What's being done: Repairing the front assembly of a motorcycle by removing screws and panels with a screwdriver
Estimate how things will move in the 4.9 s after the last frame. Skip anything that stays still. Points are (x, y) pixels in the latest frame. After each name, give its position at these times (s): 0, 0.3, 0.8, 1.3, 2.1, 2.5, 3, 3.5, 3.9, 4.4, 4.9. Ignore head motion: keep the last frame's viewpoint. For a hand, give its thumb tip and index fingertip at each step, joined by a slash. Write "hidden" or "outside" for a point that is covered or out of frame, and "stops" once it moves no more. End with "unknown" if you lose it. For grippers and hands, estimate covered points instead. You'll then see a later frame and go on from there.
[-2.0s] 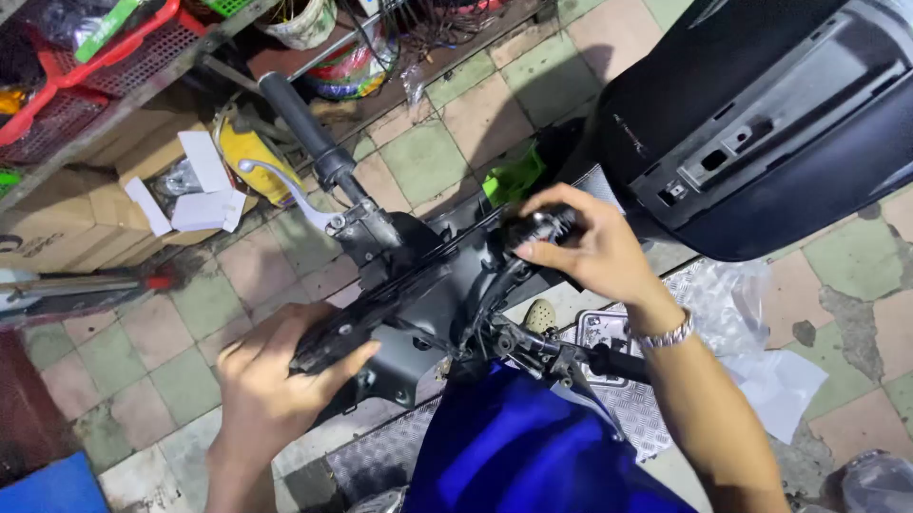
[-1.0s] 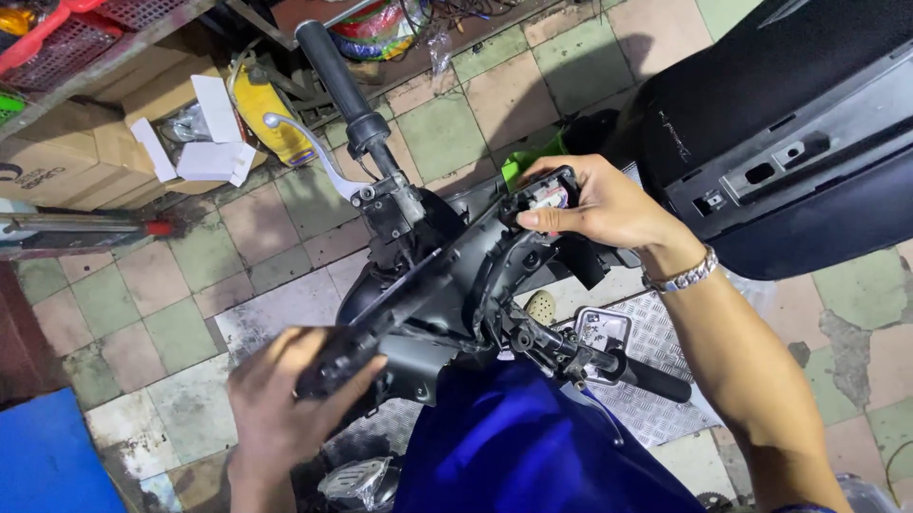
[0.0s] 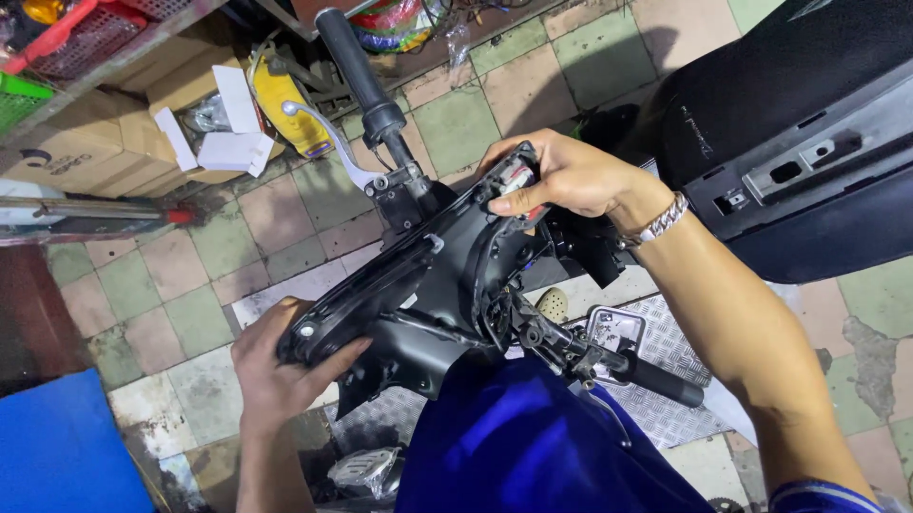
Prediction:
black plastic handlebar cover: (425, 285) (419, 285) (409, 296) (421, 309) (402, 337) stops
long blue-handled screwdriver: hidden (526, 259) (526, 259) (526, 259) (526, 259) (506, 247) (490, 238) (554, 394) (608, 420) (604, 415) (606, 413)
left hand: (369, 339)/(318, 322) (354, 353)/(305, 318) (347, 354)/(322, 335) (372, 351)/(364, 340) (358, 322)/(342, 292) (490, 482)/(491, 470) (501, 241)/(483, 240) (522, 399)/(516, 384) (601, 354)/(597, 356) (601, 347)/(597, 347) (600, 337)/(600, 335)
right hand: (495, 212)/(486, 188) (479, 213)/(480, 192) (502, 207)/(479, 172) (460, 294)/(464, 248) (497, 454)/(512, 437) outside (574, 424)/(576, 418) (558, 394)/(556, 384) (580, 414)/(569, 409) stops

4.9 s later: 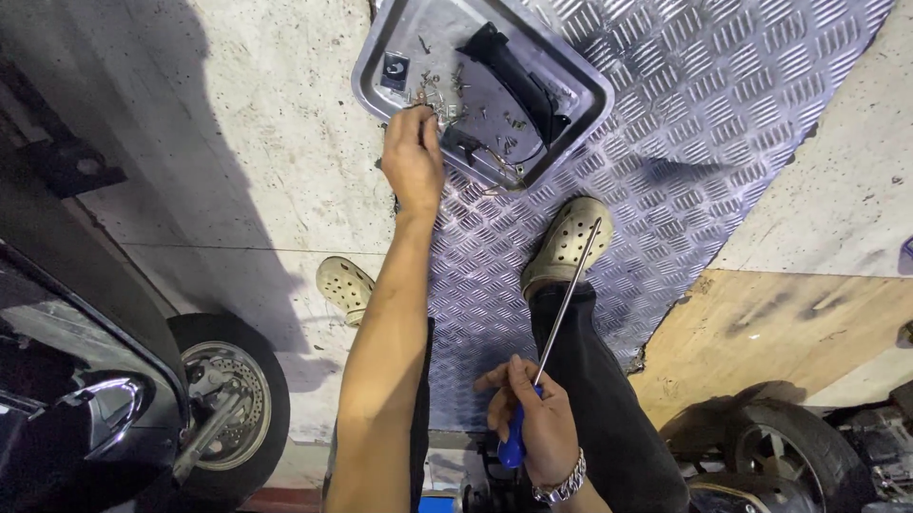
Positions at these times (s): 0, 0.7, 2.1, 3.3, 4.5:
left hand: (439, 118)/(435, 112) (451, 110)/(451, 103) unknown

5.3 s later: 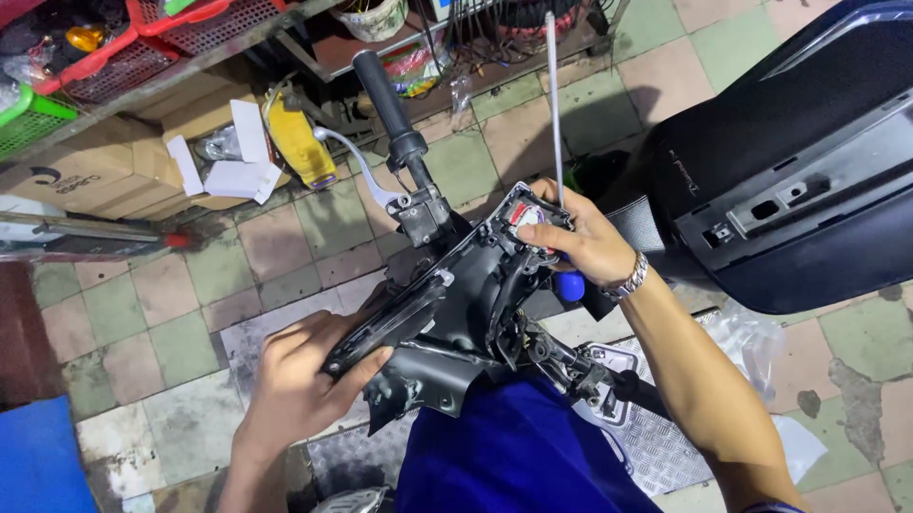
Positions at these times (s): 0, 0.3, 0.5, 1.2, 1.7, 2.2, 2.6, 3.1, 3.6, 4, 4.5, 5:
black plastic handlebar cover: (449, 306) (444, 308) (446, 307) (440, 313) (428, 312) (428, 304) (426, 309) (426, 311) (425, 315) (420, 311) (411, 306) (411, 306)
long blue-handled screwdriver: (559, 164) (557, 158) (568, 156) (581, 163) (539, 155) (525, 153) (527, 163) (497, 166) (473, 172) (489, 174) (498, 191) (471, 260)
left hand: (384, 353)/(371, 323) (381, 356)/(365, 323) (381, 359)/(361, 326) (380, 362)/(366, 333) (387, 335)/(395, 273) (447, 243)/(446, 186) (441, 233)/(447, 195) (445, 234)/(458, 202) (416, 182)/(439, 177) (364, 172)/(367, 148) (340, 160)/(354, 138) (349, 161)/(359, 153)
right hand: (520, 233)/(525, 214) (510, 242)/(509, 225) (506, 233)/(510, 215) (494, 234)/(495, 203) (460, 236)/(459, 207) (455, 235)/(459, 210) (461, 245)/(463, 209) (460, 246)/(468, 212) (454, 247)/(462, 205) (472, 237)/(480, 188) (507, 260)/(503, 214) (520, 336)/(508, 287)

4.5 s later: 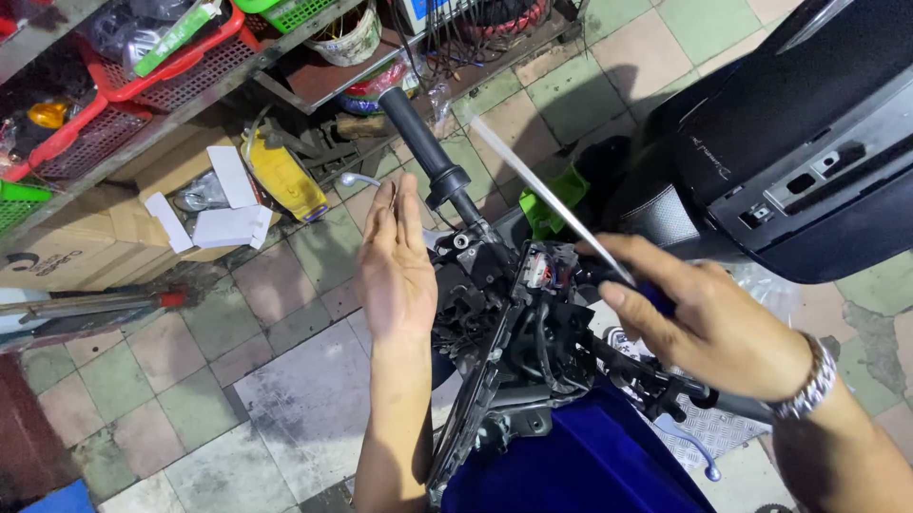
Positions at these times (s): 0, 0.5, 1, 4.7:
black plastic handlebar cover: (511, 365) (511, 365) (511, 365) (508, 387)
long blue-handled screwdriver: (578, 228) (557, 304) (560, 323) (629, 494)
small metal screw: (394, 204) (418, 210) (425, 234) (510, 316)
left hand: (385, 214)/(392, 187) (406, 219)/(413, 207) (410, 224)/(425, 228) (518, 303)/(551, 271)
right hand: (606, 302)/(584, 250) (637, 382)/(605, 327) (633, 395)/(608, 354) outside

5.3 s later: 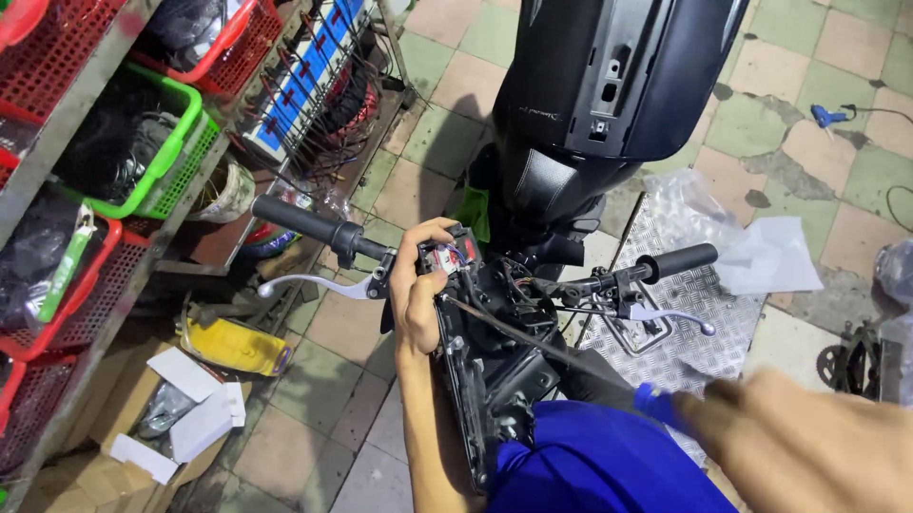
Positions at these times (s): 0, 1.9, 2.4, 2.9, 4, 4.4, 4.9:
black plastic handlebar cover: (482, 356) (479, 352) (480, 348) (481, 349) (476, 325) stops
long blue-handled screwdriver: (585, 370) hidden (594, 364) (600, 374) (689, 414) (702, 420) (581, 375)
left hand: (439, 278)/(451, 241) (442, 276)/(450, 247) (440, 273)/(451, 240) (441, 275)/(450, 243) (547, 451)/(553, 457) (454, 381)/(464, 401) (420, 268)/(411, 258)

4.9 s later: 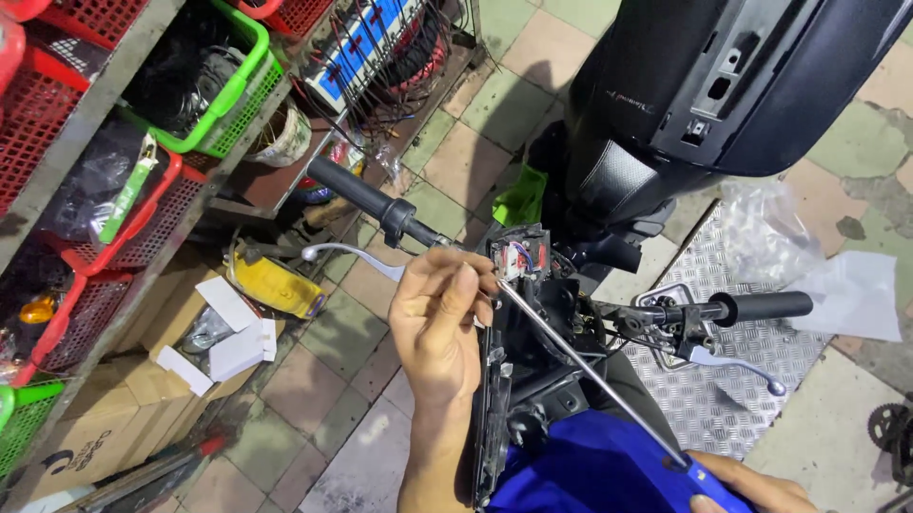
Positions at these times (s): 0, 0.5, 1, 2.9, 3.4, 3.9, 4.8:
black plastic handlebar cover: (521, 356) (521, 356) (521, 356) (526, 359) (534, 359) (541, 362) (542, 368)
long blue-handled screwdriver: (616, 399) (601, 396) (596, 394) hidden hidden (723, 406) (720, 402)
small metal screw: (494, 275) (472, 280) (472, 280) hidden hidden (534, 297) (545, 293)
left hand: (470, 275)/(462, 262) (464, 274)/(471, 266) (462, 280)/(473, 268) (512, 268)/(536, 219) (525, 267)/(543, 219) (538, 262)/(554, 219) (528, 303)/(496, 246)
right hand: (695, 494)/(679, 455) (672, 480)/(665, 455) (678, 481)/(656, 461) unknown

